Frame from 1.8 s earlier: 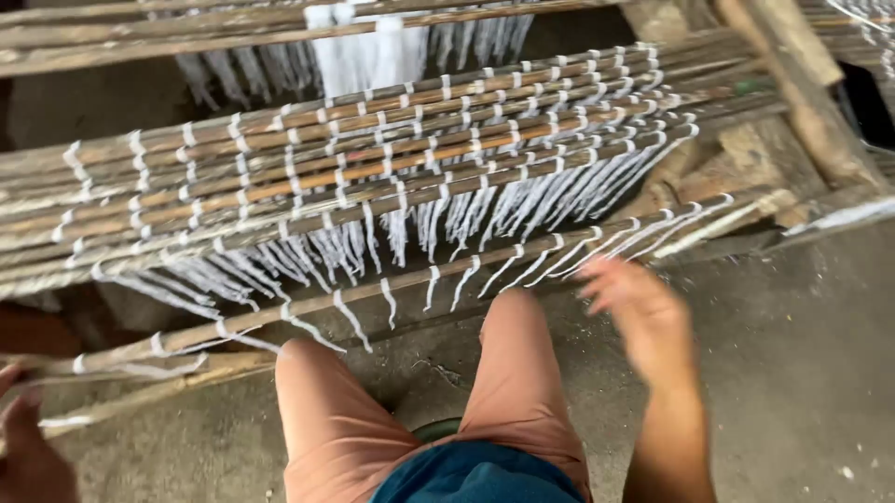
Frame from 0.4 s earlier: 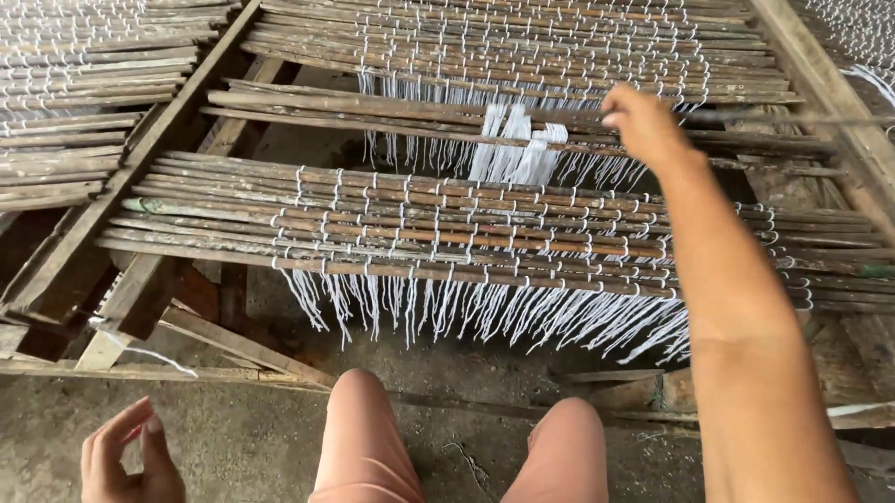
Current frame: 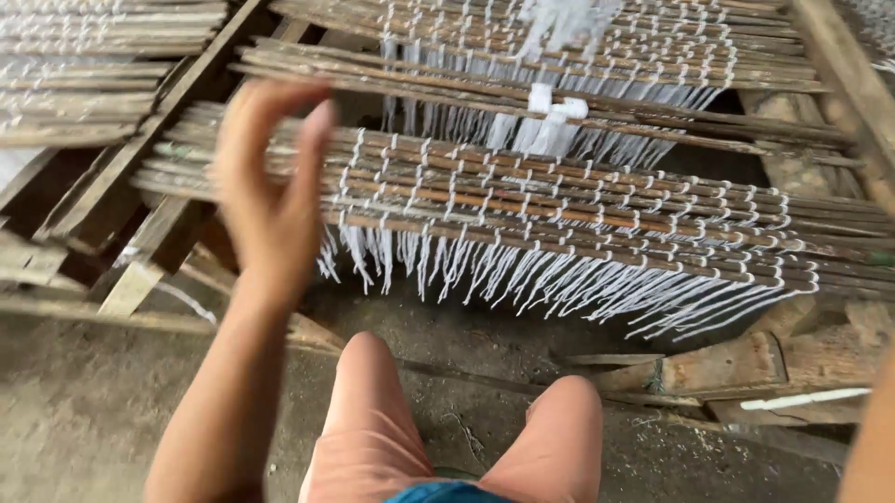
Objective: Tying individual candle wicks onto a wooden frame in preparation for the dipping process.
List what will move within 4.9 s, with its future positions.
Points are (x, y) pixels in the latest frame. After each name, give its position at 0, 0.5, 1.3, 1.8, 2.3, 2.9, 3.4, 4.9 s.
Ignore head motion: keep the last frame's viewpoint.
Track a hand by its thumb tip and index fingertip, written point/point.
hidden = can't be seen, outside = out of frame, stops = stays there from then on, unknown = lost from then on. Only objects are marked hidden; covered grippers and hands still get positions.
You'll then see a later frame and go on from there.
wooden rod with white wicks: (554, 159) (516, 247) (480, 275) (458, 304) (453, 302) (444, 306) (494, 317) (450, 308)
bundle of white wicks: (510, 191) (491, 354) (469, 324) (464, 336) (461, 337) (455, 330) (420, 324) (461, 327)
left hand: (325, 114)/(326, 93) (538, 276)/(526, 315) (490, 281)/(495, 314) (471, 335)/(473, 342) (467, 334)/(471, 340) (468, 337)/(468, 339) (449, 329)/(448, 327) (464, 333)/(469, 329)

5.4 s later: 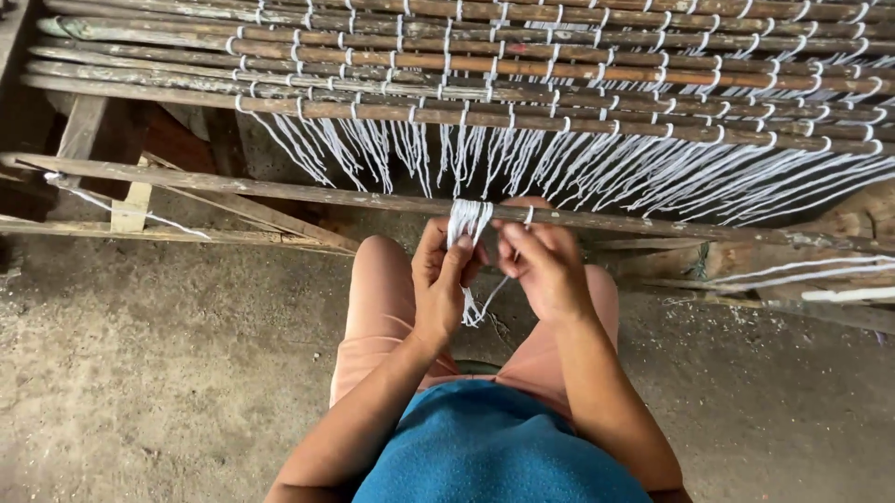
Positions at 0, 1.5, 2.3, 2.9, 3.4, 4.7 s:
wooden rod with white wicks: (447, 208) (510, 221) (453, 208) (496, 214) (513, 218) (452, 206)
bundle of white wicks: (466, 235) (432, 227) (462, 226) (450, 224) (436, 226) (452, 222)
left hand: (467, 239)/(474, 241) (441, 235)/(446, 234) (462, 238)/(470, 234) (457, 233)/(464, 239) (445, 232)/(450, 230) (442, 232)/(458, 229)
right hand: (513, 229)/(504, 214) (798, 246)/(772, 247) (474, 231)/(476, 225) (532, 227)/(530, 212) (699, 242)/(671, 242) (463, 225)/(462, 211)

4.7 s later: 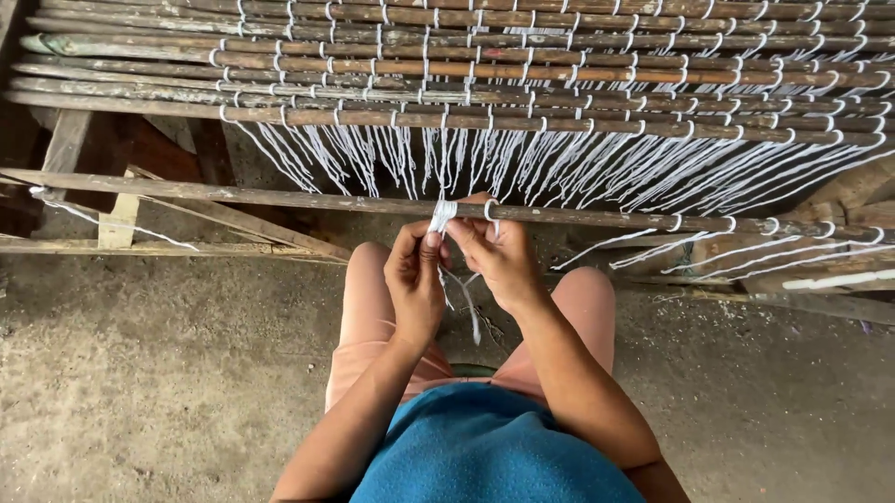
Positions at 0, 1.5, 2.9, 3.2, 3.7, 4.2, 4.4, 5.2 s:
wooden rod with white wicks: (441, 208) (475, 213) (436, 207) (444, 205) (430, 208) (448, 208) (449, 208) (440, 208)
bundle of white wicks: (441, 224) (434, 229) (366, 212) (375, 214) (366, 222) (374, 220) (375, 219) (352, 222)
left hand: (431, 234)/(447, 231) (429, 233)/(438, 246) (359, 222)/(369, 216) (373, 227)/(379, 222) (363, 228)/(370, 222) (369, 230)/(379, 224) (368, 232)/(379, 230) (340, 232)/(353, 226)
right hand: (452, 226)/(450, 213) (572, 234)/(541, 256) (474, 223)/(471, 217) (419, 231)/(399, 205) (515, 210)/(479, 228) (442, 290)/(449, 289) (421, 319)/(427, 329) (368, 222)/(368, 217)

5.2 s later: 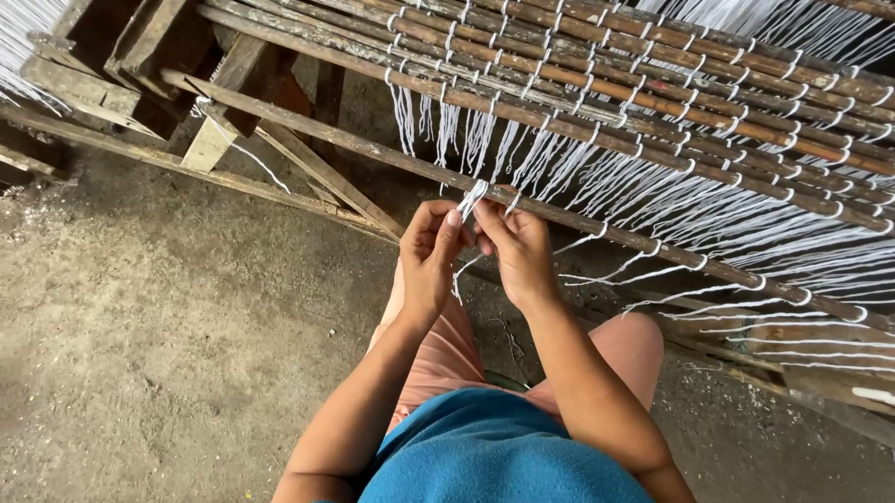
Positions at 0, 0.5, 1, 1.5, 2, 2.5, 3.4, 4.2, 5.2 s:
bundle of white wicks: (470, 205) (469, 208) (459, 189) (430, 183) (427, 183) (428, 193) (396, 175) (385, 176) (351, 147)
left hand: (457, 212)/(468, 209) (455, 218)/(464, 219) (426, 185)/(434, 188) (414, 188)/(423, 194) (415, 195)/(424, 197) (414, 206)/(417, 202) (386, 193)/(383, 188) (357, 195)/(368, 192) (305, 158)/(315, 157)
right hand: (479, 210)/(479, 205) (488, 205)/(488, 205) (514, 209)/(486, 220) (528, 217)/(502, 231) (539, 220)/(481, 234) (441, 268)/(441, 286) (447, 253)/(435, 259) (401, 188)/(396, 193) (422, 196)/(401, 204)

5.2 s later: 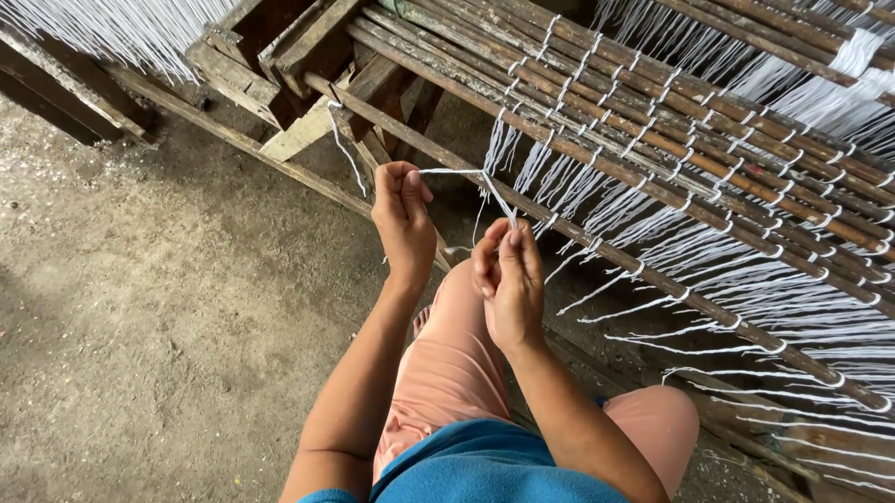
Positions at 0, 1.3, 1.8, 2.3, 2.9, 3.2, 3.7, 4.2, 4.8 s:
wooden rod with white wicks: (636, 267) (638, 258) (701, 261) (765, 265) (730, 232) stops
thin wooden rod with white wicks: hidden hidden hidden (861, 60) (861, 60) outside (801, 161) (696, 247) (643, 291)
bundle of white wicks: hidden hidden hidden (817, 87) (817, 87) (830, 85) (785, 194) (724, 341) (655, 330)
left hand: (408, 173)/(417, 174) (443, 196)/(445, 192) unknown
right hand: (512, 229)/(488, 232) (468, 282)/(467, 269) (801, 477)/(780, 454) outside outside outside unknown

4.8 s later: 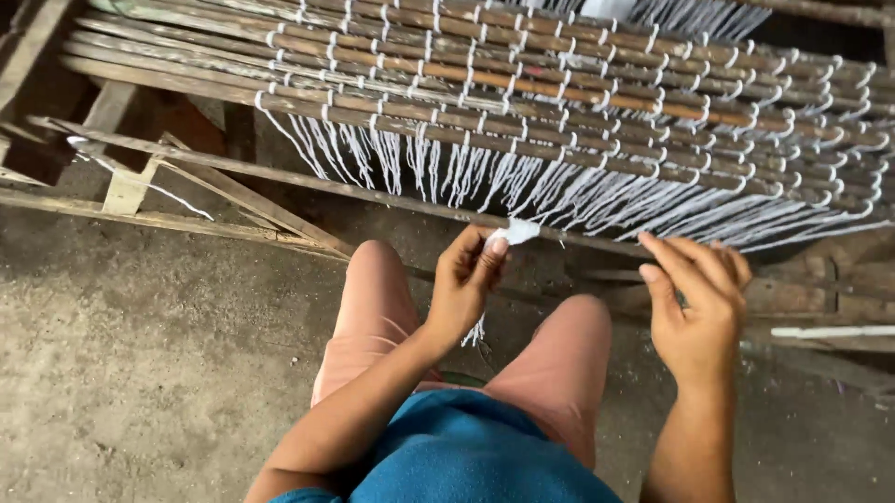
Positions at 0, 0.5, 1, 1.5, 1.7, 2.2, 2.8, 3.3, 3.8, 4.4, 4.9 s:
thin wooden rod with white wicks: (468, 217) (461, 208) (462, 208) (461, 208) (459, 208) (460, 208) (458, 211) (506, 225) (513, 227) (506, 224) (457, 204)
bundle of white wicks: (501, 249) (506, 245) (507, 240) (504, 239) (504, 239) (505, 239) (476, 243) (438, 226) (417, 219) (444, 227) (478, 227)
left hand: (501, 244)/(506, 254) (511, 250)/(515, 246) (506, 249)/(514, 246) (503, 251)/(505, 244) (507, 253)/(508, 244) (508, 247)/(511, 243) (516, 269)/(502, 252) (460, 242)/(471, 250) (454, 232)/(454, 226) (470, 243)/(477, 255) (474, 233)/(489, 240)
right hand: (647, 264)/(645, 238) (526, 240)/(522, 236) (522, 243)/(524, 236) (545, 238)/(546, 233) (524, 243)/(521, 245) (532, 239)/(527, 238) (535, 237)/(523, 245) (577, 251)/(572, 239) (826, 284)/(809, 302) (751, 300)/(714, 300) (503, 234)/(503, 221)

